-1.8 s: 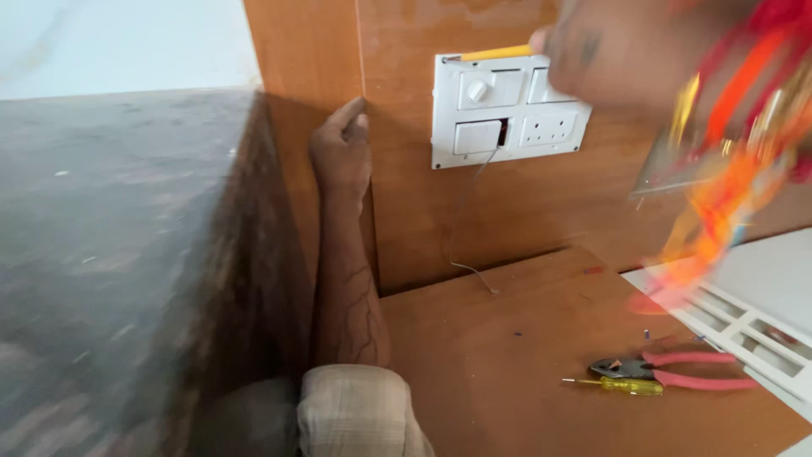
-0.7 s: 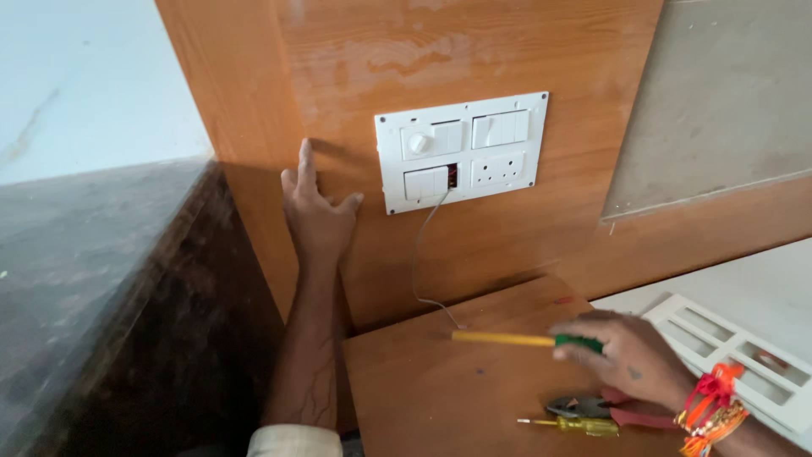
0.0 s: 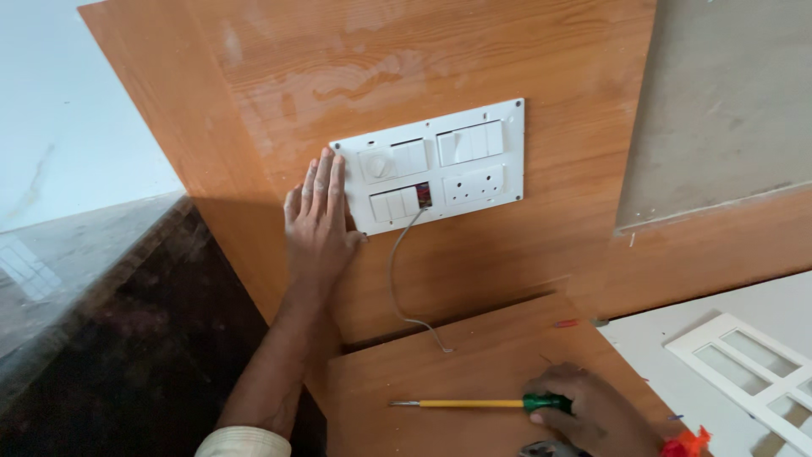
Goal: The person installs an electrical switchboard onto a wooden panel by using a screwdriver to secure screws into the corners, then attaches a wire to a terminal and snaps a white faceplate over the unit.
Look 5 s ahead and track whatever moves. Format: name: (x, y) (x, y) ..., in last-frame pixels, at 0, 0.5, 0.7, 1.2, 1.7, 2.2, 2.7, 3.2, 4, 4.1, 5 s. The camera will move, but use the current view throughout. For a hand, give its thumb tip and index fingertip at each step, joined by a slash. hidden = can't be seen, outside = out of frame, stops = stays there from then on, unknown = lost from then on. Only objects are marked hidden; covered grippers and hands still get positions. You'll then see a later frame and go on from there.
white faceplate with four openings: (771, 391) (771, 391) (771, 391) (771, 391) (771, 391) (771, 391) (771, 391) (771, 391) (793, 356) (764, 332) (495, 264)
left hand: (365, 236)/(338, 159) (361, 204)/(348, 141) (359, 218)/(354, 139) (417, 218)/(357, 128) (423, 198)/(359, 131) (431, 214)/(359, 141) (428, 178)/(391, 131) (428, 190)/(395, 141) (430, 188)/(392, 147) (431, 183)/(391, 141) (345, 258)/(401, 237)
right hand: (537, 419)/(528, 399) (536, 420)/(528, 394) (535, 419)/(529, 397) (537, 419)/(528, 396) (541, 428)/(533, 405) (537, 411)/(535, 397) (540, 416)/(535, 394) (732, 385)/(749, 378) (796, 410)/outside (776, 403)/(790, 390) (507, 310)/(511, 290)

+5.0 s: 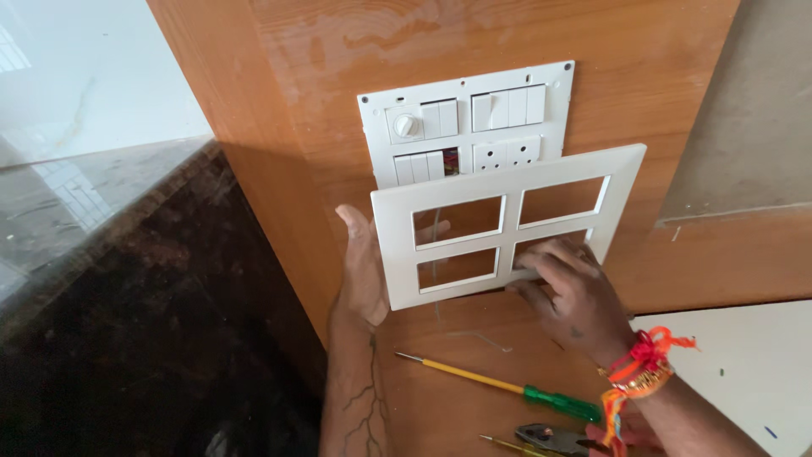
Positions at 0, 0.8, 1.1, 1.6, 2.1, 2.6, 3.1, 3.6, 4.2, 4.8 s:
white faceplate with four openings: (509, 236) (489, 247) (444, 225) (422, 249) (419, 235) (431, 235) (447, 239) (445, 240) (455, 257) (463, 249)
thin grey wire: (435, 269) (435, 269) (435, 269) (451, 311) (418, 226) (406, 257) (404, 261) (430, 229) (503, 174) (454, 233)
left hand: (346, 212)/(412, 197) (411, 222)/(427, 223) (354, 201)/(374, 231) (323, 205)/(346, 237) (329, 198)/(347, 234) (343, 193)/(357, 230) (360, 194)/(372, 237) (361, 194)/(373, 235) (366, 196)/(378, 241) (375, 191)/(389, 232)
right hand: (515, 287)/(522, 266) (497, 289)/(501, 273) (588, 239)/(583, 242) (462, 293)/(465, 285) (441, 271)/(442, 273) (416, 311)/(424, 308) (403, 306)/(410, 265) (432, 286)/(434, 295) (481, 223)/(473, 235) (468, 235)/(457, 254)

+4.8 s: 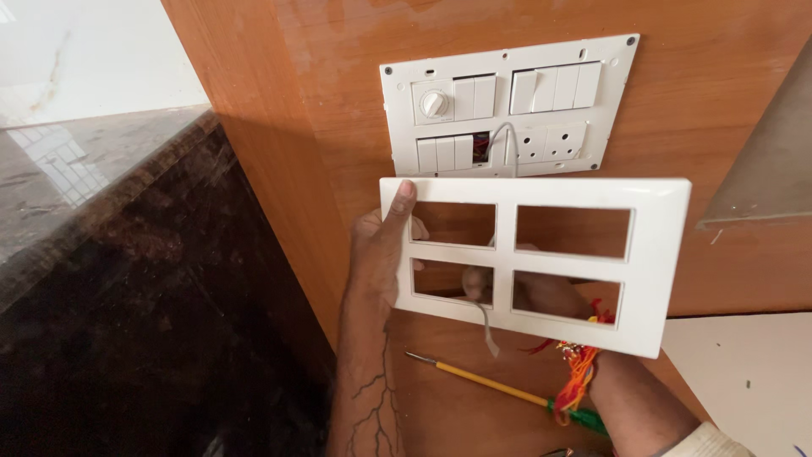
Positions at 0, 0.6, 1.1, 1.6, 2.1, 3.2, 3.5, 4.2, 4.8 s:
white faceplate with four openings: (505, 259) (471, 184) (524, 188) (500, 167) (503, 100) (502, 116) (496, 116) (500, 115) (501, 129)
thin grey wire: (492, 239) (416, 190) (448, 196) (451, 292) (429, 261) stops
left hand: (404, 185)/(414, 233) (355, 170)/(383, 207) (397, 174)/(422, 209) (381, 152)/(408, 185) (395, 57)/(384, 121) (405, 147)/(380, 161) (404, 146)/(377, 160) (405, 147)/(375, 141) (386, 163)/(401, 57)
right hand: (507, 241)/(491, 261) (528, 316)/(488, 321) (432, 301)/(437, 323) outside (611, 154)/(641, 136) (585, 100)/(648, 112) (511, 58)/(585, 47) (382, 102)/(405, 92) (492, 121)/(533, 137)

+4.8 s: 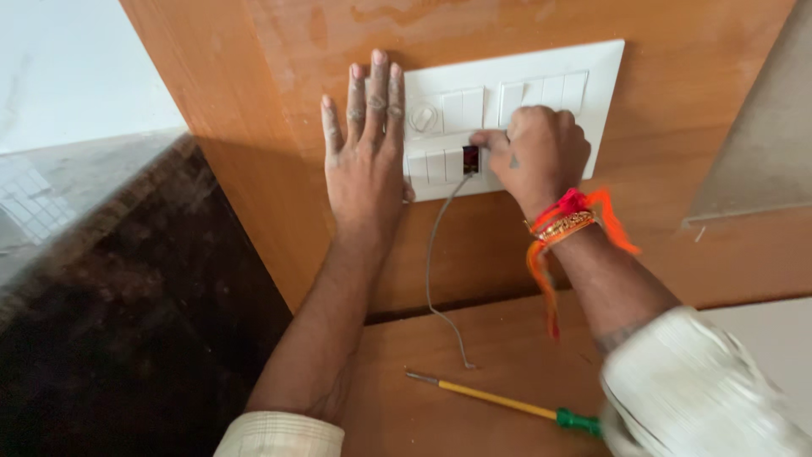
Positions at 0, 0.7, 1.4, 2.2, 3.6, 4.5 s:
white faceplate with four openings: (490, 137) (496, 113) (485, 130) (485, 133) (486, 135) (478, 131)
left hand: (377, 173)/(391, 69) (413, 180)/(344, 52) (365, 152)/(390, 74) (389, 136)/(391, 78) (399, 155)/(388, 77) (373, 183)/(390, 76)
right hand: (480, 129)/(521, 144) (406, 132)/(442, 135) (536, 50)/(597, 51) (566, 126)/(620, 131) (472, 179)/(508, 187) (422, 186)/(464, 198)

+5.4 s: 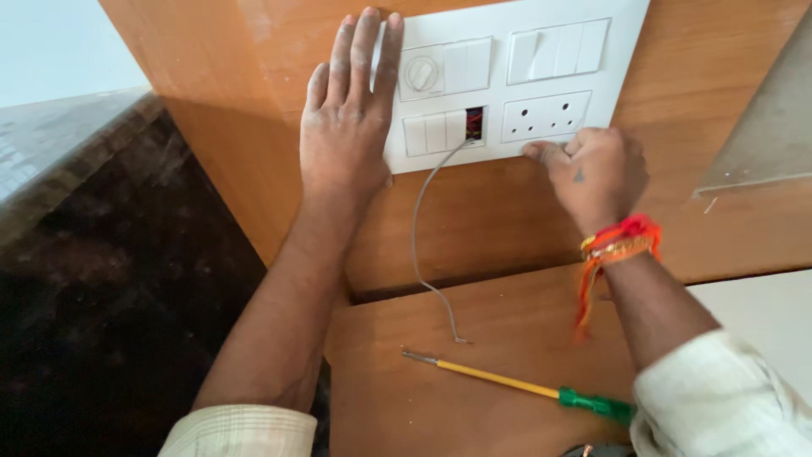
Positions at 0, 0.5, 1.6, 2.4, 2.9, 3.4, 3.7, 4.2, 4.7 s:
left hand: (365, 126)/(391, 21) (369, 108)/(388, 12) (363, 110)/(386, 8) (364, 108)/(390, 9) (357, 105)/(383, 9) (361, 107)/(382, 9) (361, 107)/(387, 13) (359, 114)/(384, 13) (367, 99)/(388, 2)
right hand: (520, 147)/(565, 170) (571, 135)/(621, 151) (592, 62)/(653, 80) (616, 70)/(679, 93) (583, 121)/(637, 144) (579, 120)/(636, 142) (800, 6)/(765, 19) (660, 51)/(677, 37) (611, 69)/(645, 42)

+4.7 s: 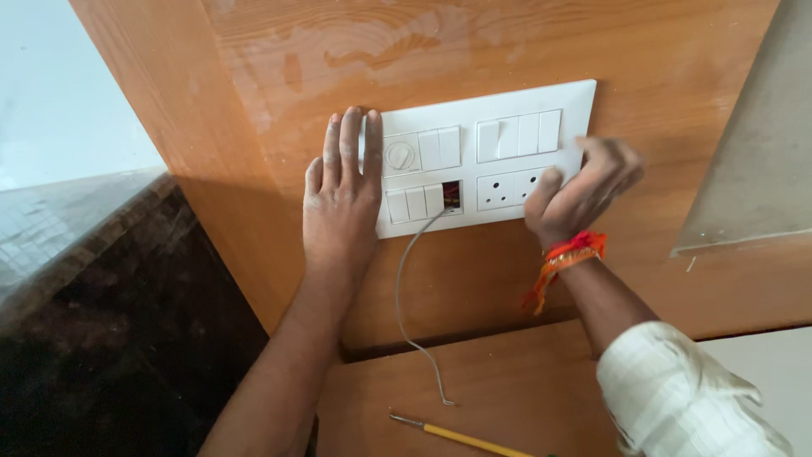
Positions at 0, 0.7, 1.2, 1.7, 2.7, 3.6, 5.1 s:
right hand: (562, 164)/(590, 140) (427, 111)/(476, 122) (441, 120)/(492, 114) (563, 150)/(602, 169) (545, 102)/(596, 119) (508, 116)/(540, 124) (452, 113)/(483, 122)

